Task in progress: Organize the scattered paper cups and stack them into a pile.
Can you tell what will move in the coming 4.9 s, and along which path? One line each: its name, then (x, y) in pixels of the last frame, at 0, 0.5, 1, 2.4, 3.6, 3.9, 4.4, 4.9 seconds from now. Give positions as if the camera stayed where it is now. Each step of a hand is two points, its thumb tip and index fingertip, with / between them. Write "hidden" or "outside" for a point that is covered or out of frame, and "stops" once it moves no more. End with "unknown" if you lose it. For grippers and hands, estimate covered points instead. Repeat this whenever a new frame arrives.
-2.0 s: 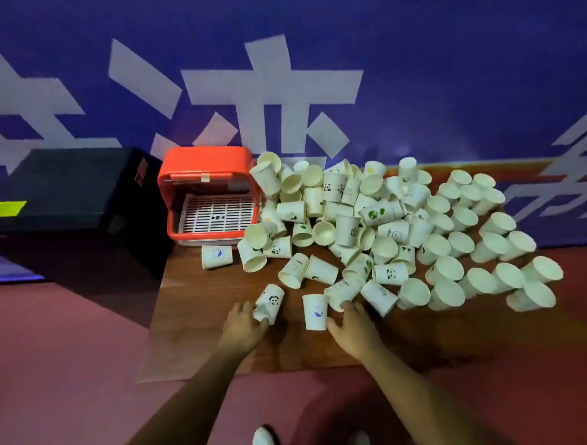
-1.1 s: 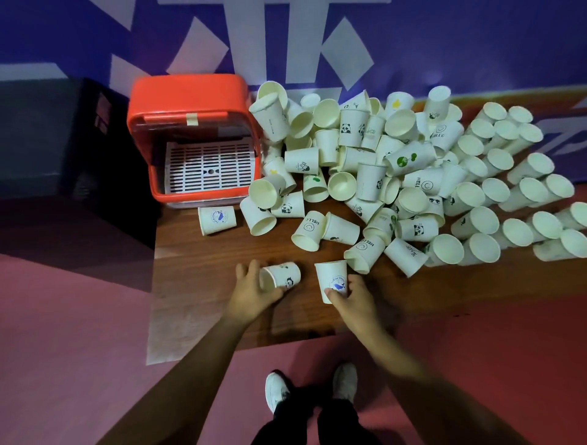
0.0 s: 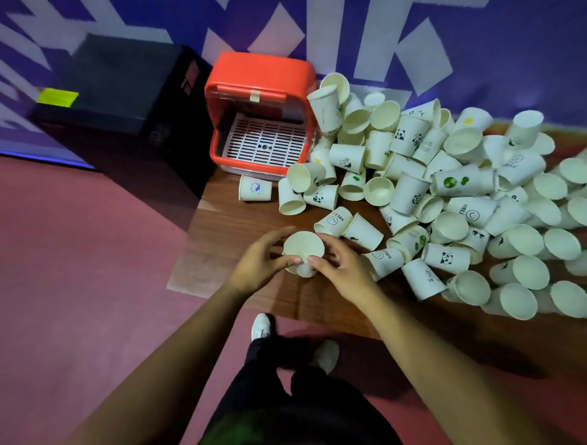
white paper cup with blue logo: (304, 250) (298, 263) (298, 264) hidden hidden hidden hidden hidden
white paper cup with HELLO smiley: (333, 222) (333, 222) (333, 222) (299, 265) hidden hidden hidden hidden
white paper cup with dark print: (363, 232) (363, 232) (359, 228) (357, 253) (300, 269) stops
white paper cup with panda print: (322, 196) (322, 196) (322, 196) (322, 196) (322, 196) (298, 243) (290, 242) (276, 233)
white paper cup with HELLO smiley: (383, 262) (383, 262) (383, 262) (383, 262) (383, 262) (379, 262) (375, 257) (364, 254)
left hand: (301, 260)/(295, 231) (292, 274)/(294, 250) (310, 229)/(305, 220) (302, 287)/(305, 251) (291, 270)/(294, 243) (286, 247)/(300, 221) (285, 256)/(290, 229) (279, 245)/(277, 213)
right hand: (308, 257)/(313, 233) (308, 272)/(309, 247) (358, 242)/(373, 224) (350, 254)/(372, 239) (330, 279)/(340, 261) (368, 268)/(390, 266) (366, 262)/(379, 254) (355, 258)/(378, 252)

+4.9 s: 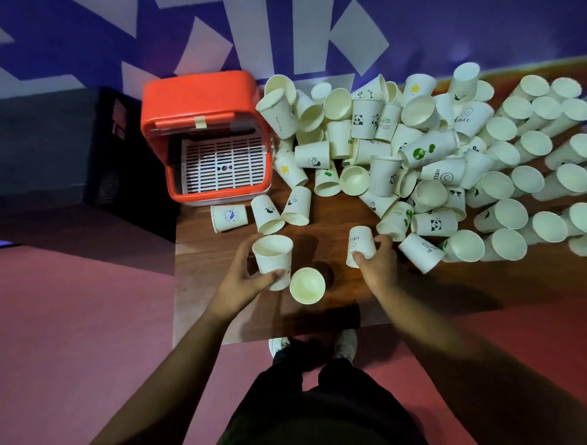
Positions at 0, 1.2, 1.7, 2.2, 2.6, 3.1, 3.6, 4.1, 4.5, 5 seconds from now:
white paper cup with panda print: (273, 261) (300, 289) hidden hidden hidden hidden hidden hidden hidden hidden
white paper cup with HELLO smiley: (360, 246) (320, 280) (309, 293) (301, 278) (301, 278) (301, 278) (301, 278) hidden hidden hidden
white paper cup with black print: (267, 214) (267, 214) (267, 214) (267, 214) (267, 214) (272, 221) (262, 213) (240, 239) (261, 254) (297, 278)
white paper cup with black print: (297, 206) (297, 206) (297, 206) (297, 206) (297, 206) (303, 203) (331, 206) (308, 272) (296, 279) hidden
left hand: (282, 273)/(267, 240) (288, 291)/(289, 262) (297, 306)/(300, 278) (274, 273)/(274, 258) (247, 227)/(256, 206) (258, 225)/(276, 205) (270, 224)/(256, 193) (248, 243)/(229, 225) (268, 262)/(250, 239) (298, 298)/(286, 256)
right hand: (355, 254)/(373, 241) (311, 296)/(314, 248) (302, 313)/(306, 271) (293, 285)/(304, 247) (298, 203)/(312, 211) (295, 207)/(310, 213) (331, 221)/(348, 203) (300, 295)/(309, 243) (294, 283)/(306, 241) (311, 285)/(310, 257)

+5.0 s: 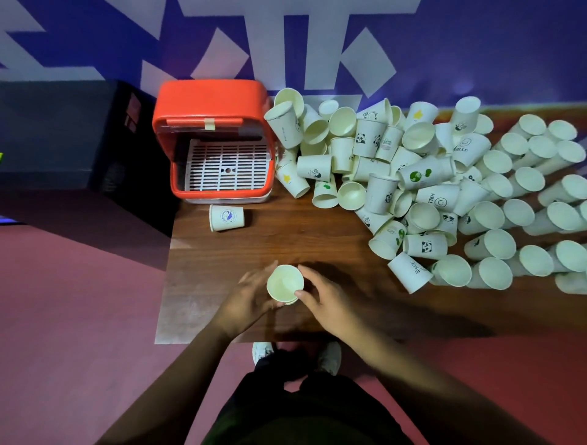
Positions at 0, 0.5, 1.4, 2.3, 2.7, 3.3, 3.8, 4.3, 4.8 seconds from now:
white paper cup with blue logo: (227, 217) (227, 217) (267, 225) (279, 280) (293, 290) hidden hidden hidden hidden
white paper cup with black lettering: (410, 273) (410, 273) (397, 263) (362, 270) (338, 274) (293, 290) (285, 292) stops
left hand: (284, 304)/(277, 261) (251, 266)/(243, 249) (267, 243)/(251, 226) (288, 293)/(284, 267) (299, 306)/(297, 268) (270, 285)/(275, 258) (270, 303)/(277, 274) (273, 301)/(283, 279) (318, 259)/(320, 251)
right hand: (297, 292)/(300, 265) (309, 276)/(314, 260) (383, 272)/(402, 261) (357, 275)/(374, 264) (339, 278)/(359, 267) (287, 308)/(298, 265) (279, 311)/(293, 268) (276, 314)/(295, 276) (377, 289)/(390, 276)

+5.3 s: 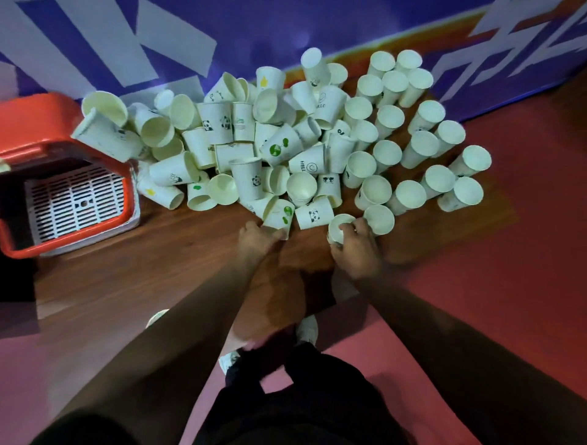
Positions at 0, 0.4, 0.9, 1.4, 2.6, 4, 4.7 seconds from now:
white paper cup with green print: (279, 217) (280, 219) (204, 248) (147, 339) hidden hidden hidden
white paper cup with green print: (341, 229) (341, 234) (298, 245) (201, 292) (158, 340) hidden (159, 343)
white paper cup with panda print: (248, 179) (248, 179) (248, 179) (248, 179) (248, 179) (248, 176) (148, 237)
white paper cup with panda print: (315, 214) (315, 214) (315, 214) (315, 214) (315, 214) (308, 222) (249, 248)
left hand: (288, 229)/(258, 228) (289, 230)/(263, 231) (201, 255)/(188, 232) (153, 366)/(145, 318) (155, 352)/(151, 315) (259, 186)/(236, 184) (160, 249)/(132, 210)
right hand: (334, 246)/(343, 231) (345, 248)/(349, 252) (298, 263)/(305, 261) (202, 300)/(217, 265) (164, 363)/(164, 307) (325, 225)/(327, 228) (264, 249)/(266, 250)

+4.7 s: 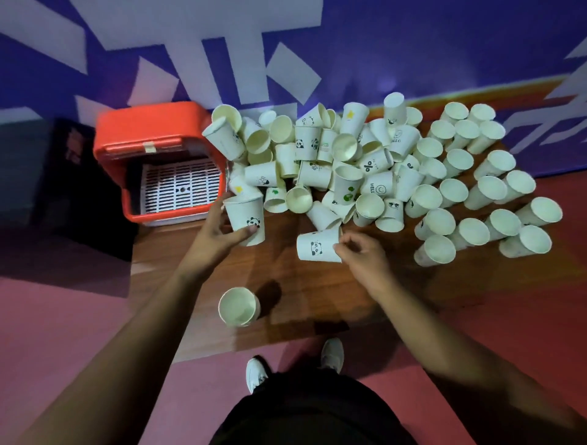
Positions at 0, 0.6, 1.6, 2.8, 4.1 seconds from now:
white paper cup with panda print: (246, 218) (179, 268) (233, 307) hidden hidden
white paper cup with panda print: (319, 246) (230, 305) hidden hidden hidden
left hand: (257, 228)/(238, 195) (187, 284)/(167, 253) (227, 330)/(225, 283) (308, 221)/(294, 212) (316, 239)/(306, 206)
right hand: (334, 248)/(336, 249) (220, 325)/(221, 275) (241, 307)/(235, 286) (350, 186)/(355, 173) (345, 205)/(348, 196)

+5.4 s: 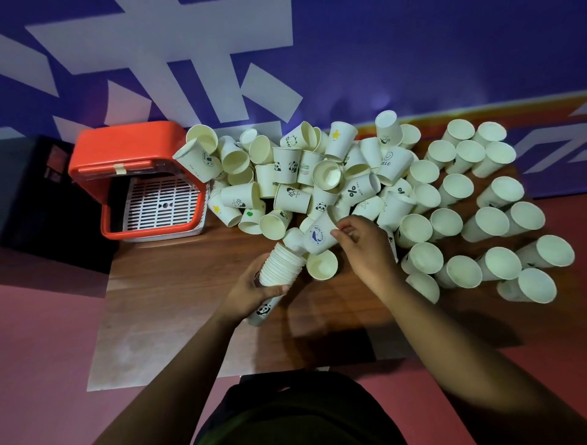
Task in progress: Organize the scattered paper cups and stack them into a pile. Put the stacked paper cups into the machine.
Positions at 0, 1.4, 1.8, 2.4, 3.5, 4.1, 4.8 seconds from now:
white paper cup with panda print: (262, 311) (120, 240) (133, 224) (142, 213) (137, 197) stops
white paper cup with blue logo: (320, 234) (93, 204) (108, 183) (121, 190) hidden hidden hidden
white paper cup with black print: (239, 195) (239, 195) (239, 195) (239, 195) (239, 195) (239, 195) (249, 205)
left hand: (289, 290)/(280, 257) (98, 236)/(103, 213) (103, 216)/(102, 194) (119, 214)/(114, 193) (133, 220)/(134, 215) (222, 221)/(212, 196) (241, 221)/(235, 199)
right hand: (335, 231)/(337, 232) (104, 225)/(113, 212) (120, 211)/(134, 190) (132, 209)/(138, 191) (168, 222)/(171, 207) (263, 228)/(277, 212) (279, 220)/(279, 224)

